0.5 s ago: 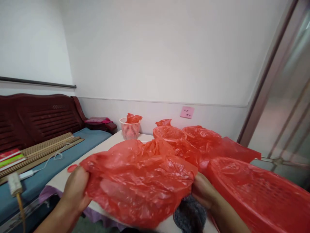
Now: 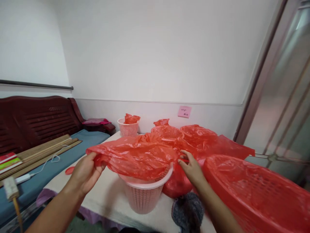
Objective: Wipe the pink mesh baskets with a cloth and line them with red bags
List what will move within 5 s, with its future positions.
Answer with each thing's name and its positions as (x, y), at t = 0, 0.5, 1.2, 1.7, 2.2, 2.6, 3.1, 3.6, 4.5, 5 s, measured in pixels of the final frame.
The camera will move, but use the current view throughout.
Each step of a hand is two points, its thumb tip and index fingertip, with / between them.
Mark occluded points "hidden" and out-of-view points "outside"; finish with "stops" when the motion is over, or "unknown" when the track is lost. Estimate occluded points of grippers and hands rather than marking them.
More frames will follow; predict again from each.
red plastic bag: (137, 157) (139, 165) (136, 159) (144, 147) (154, 172) (156, 164) (143, 162) (143, 162) (144, 157) (141, 153)
left hand: (102, 153)/(105, 147) (133, 169)/(134, 155) (122, 162)/(112, 135) (112, 144)/(114, 146) (113, 150)/(127, 150) (116, 145)/(121, 143) (121, 151)/(121, 153) (122, 149)/(121, 154) (116, 145)/(109, 137) (120, 143)/(117, 143)
right hand: (178, 158)/(179, 151) (148, 187)/(153, 157) (169, 165)/(164, 152) (184, 144)/(181, 137) (215, 127)/(210, 130) (183, 136)/(181, 135) (170, 148)/(171, 149) (160, 165)/(160, 151) (165, 165)/(162, 170) (172, 147)/(168, 149)

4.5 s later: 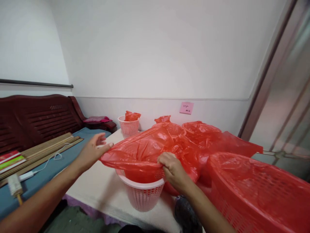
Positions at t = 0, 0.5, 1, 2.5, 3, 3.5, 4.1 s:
red plastic bag: (143, 155) (140, 151) (145, 159) (154, 156) (148, 160) (142, 174) (142, 160)
pale pink mesh basket: (143, 183) (143, 183) (143, 183) (143, 183) (144, 186) (141, 197) (143, 183)
left hand: (113, 143)/(107, 135) (117, 141)/(115, 141) (117, 159)/(116, 158) unknown
right hand: (165, 164)/(162, 168) (173, 144)/(168, 147) (183, 167)/(174, 164) (181, 169)/(176, 171) (176, 180)/(168, 169) (175, 184)/(168, 173) (177, 175)/(175, 168)

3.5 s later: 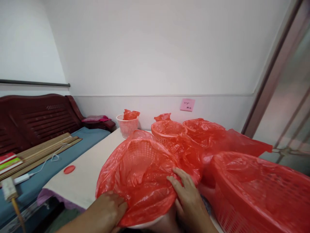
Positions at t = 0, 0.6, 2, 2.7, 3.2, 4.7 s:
red plastic bag: (139, 178) (140, 163) (138, 163) (139, 164) (138, 166) (140, 163)
pale pink mesh basket: (139, 202) (141, 187) (139, 188) stops
left hand: (123, 220)/(126, 219) (132, 192)/(134, 185) (115, 187)/(122, 184) (109, 170)/(106, 171) (111, 181)/(108, 181) (112, 180)/(112, 179)
right hand: (177, 189)/(168, 177) (178, 179)/(175, 171) (160, 186)/(155, 173) (161, 196)/(155, 196) (163, 203)/(154, 200) (163, 185)/(165, 188)

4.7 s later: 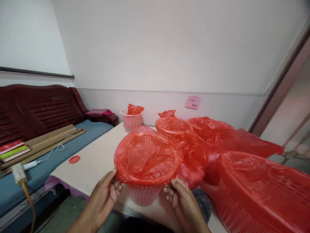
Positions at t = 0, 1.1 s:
red plastic bag: (147, 157) (146, 164)
left hand: (119, 171)/(118, 170) (118, 159)/(113, 164)

